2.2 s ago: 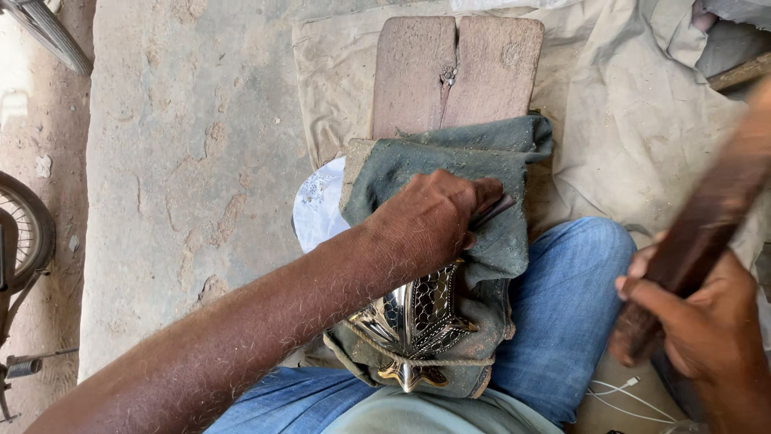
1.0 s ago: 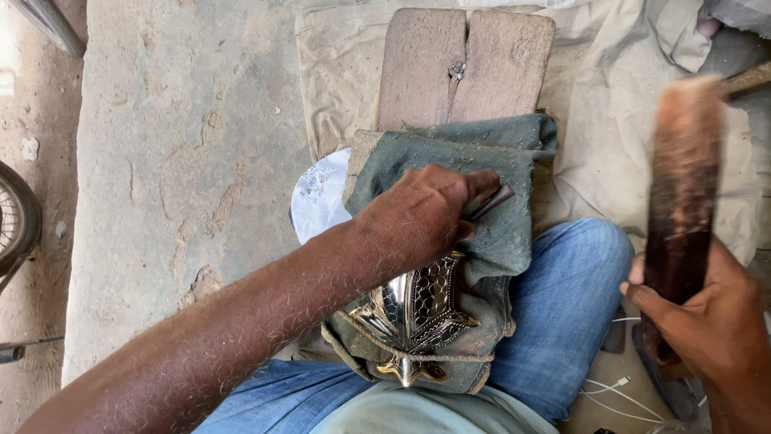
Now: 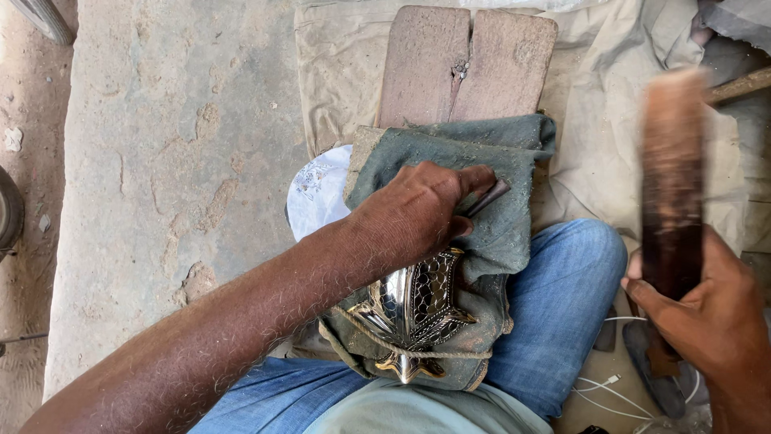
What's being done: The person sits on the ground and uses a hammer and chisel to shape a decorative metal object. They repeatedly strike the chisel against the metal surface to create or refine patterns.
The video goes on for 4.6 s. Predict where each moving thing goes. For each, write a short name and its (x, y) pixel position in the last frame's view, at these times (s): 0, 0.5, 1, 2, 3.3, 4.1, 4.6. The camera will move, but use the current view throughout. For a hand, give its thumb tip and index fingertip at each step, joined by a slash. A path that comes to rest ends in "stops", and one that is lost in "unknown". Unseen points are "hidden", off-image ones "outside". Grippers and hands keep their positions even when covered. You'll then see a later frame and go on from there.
dark wooden mallet stick: (672, 211) (681, 203) (695, 189) (579, 318) (579, 342) (701, 408) (755, 394)
small metal chisel: (482, 200) (478, 203) (477, 204) (363, 240) (371, 280) (515, 293) (517, 301)
left hand: (466, 233)/(491, 176) (464, 234)/(489, 177) (461, 233)/(487, 178) (369, 268)/(369, 232) (386, 313)/(384, 279) (496, 319)/(542, 277) (495, 325)/(535, 289)
right hand: (625, 285)/(635, 246) (641, 278)/(654, 241) (638, 267)/(662, 235) (562, 360)/(572, 330) (551, 372)/(565, 354) outside/(642, 412) (668, 428)/(691, 416)

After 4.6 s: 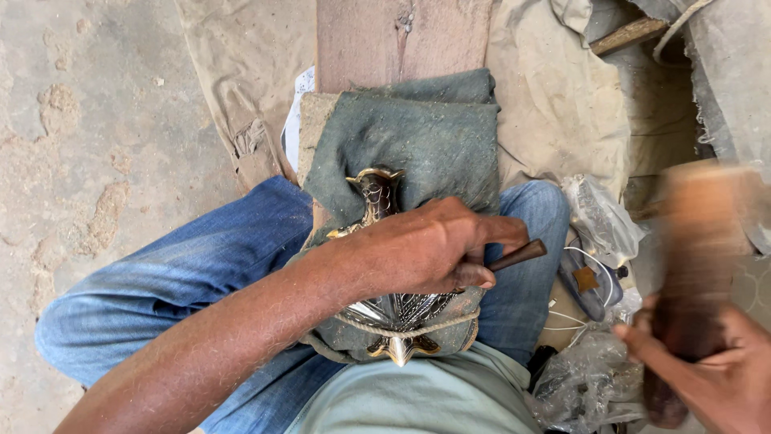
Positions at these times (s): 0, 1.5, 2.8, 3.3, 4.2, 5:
dark wooden mallet stick: (689, 289) (651, 309) (525, 295) (525, 296) (524, 280) (523, 280)
small metal chisel: (511, 258) (501, 266) (425, 363) (379, 325) (300, 257) (366, 173)
engraved black and brass ornament: (392, 280) (392, 280) (406, 240) (407, 237) (399, 206) (399, 206)
left hand: (496, 287)/(525, 242) (489, 290)/(517, 255) (403, 364)/(416, 336) (376, 342)/(383, 322) (325, 277)/(318, 259) (383, 202)/(380, 171)
right hand: (629, 334)/(644, 319) (624, 357)/(638, 339) (503, 319)/(516, 291) (504, 323)/(516, 299) (502, 311)/(518, 286) (504, 311)/(520, 283)

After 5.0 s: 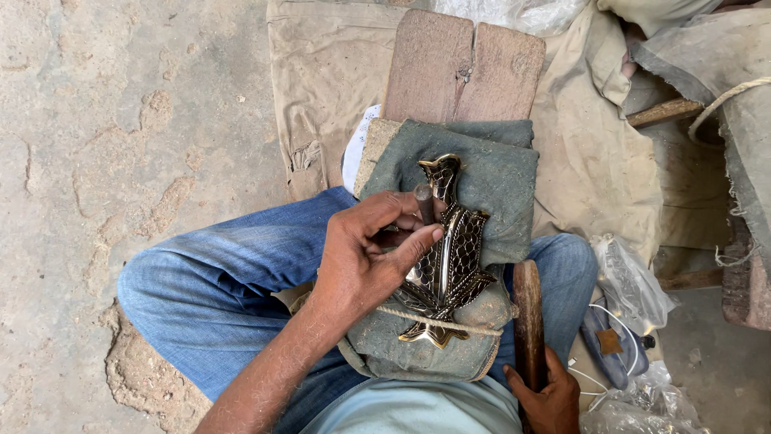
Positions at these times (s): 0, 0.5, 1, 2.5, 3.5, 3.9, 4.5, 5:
dark wooden mallet stick: (529, 341) (535, 339) (590, 308) (501, 96) outside (536, 8) (528, 33) (547, 61)
small metal chisel: (426, 210) (422, 183) (385, 169) (392, 181) (402, 178) (416, 177) (418, 179) (423, 179)
left hand: (437, 235)/(438, 210) (433, 206)/(433, 181) (399, 201)/(397, 166) (408, 199)/(388, 170) (418, 200)/(407, 166) (429, 201)/(414, 170) (432, 202)/(420, 165) (432, 205)/(422, 174)
right hand: (509, 369)/(525, 344) (514, 371)/(532, 343) (576, 353)/(582, 317) (610, 76)/(556, 48) (650, 56)/(592, 32) (654, 70)/(577, 46) (637, 77)/(595, 51) (648, 104)/(575, 70)

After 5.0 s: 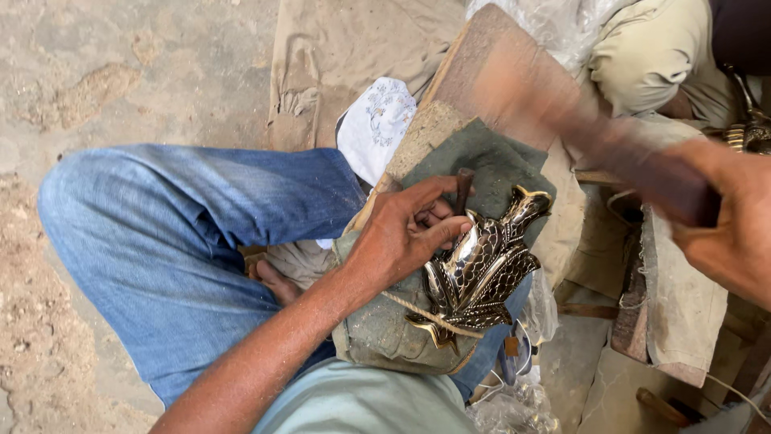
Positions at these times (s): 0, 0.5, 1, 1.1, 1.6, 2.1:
dark wooden mallet stick: (608, 142) (599, 163) (582, 181) (625, 108) (611, 171) (599, 215)
small metal chisel: (461, 197) (459, 200) (452, 210) (452, 208) (453, 214) (449, 227)
left hand: (464, 226)/(459, 190) (461, 231)/(461, 190) (457, 235)/(454, 199) (459, 237)/(451, 205) (455, 241)/(452, 205) (451, 249)/(448, 209)
right hand: (669, 215)/(629, 162) (673, 208)/(645, 169) (667, 216)/(631, 178) (665, 213)/(629, 176) (697, 232)/(648, 191) (665, 270)/(662, 237)

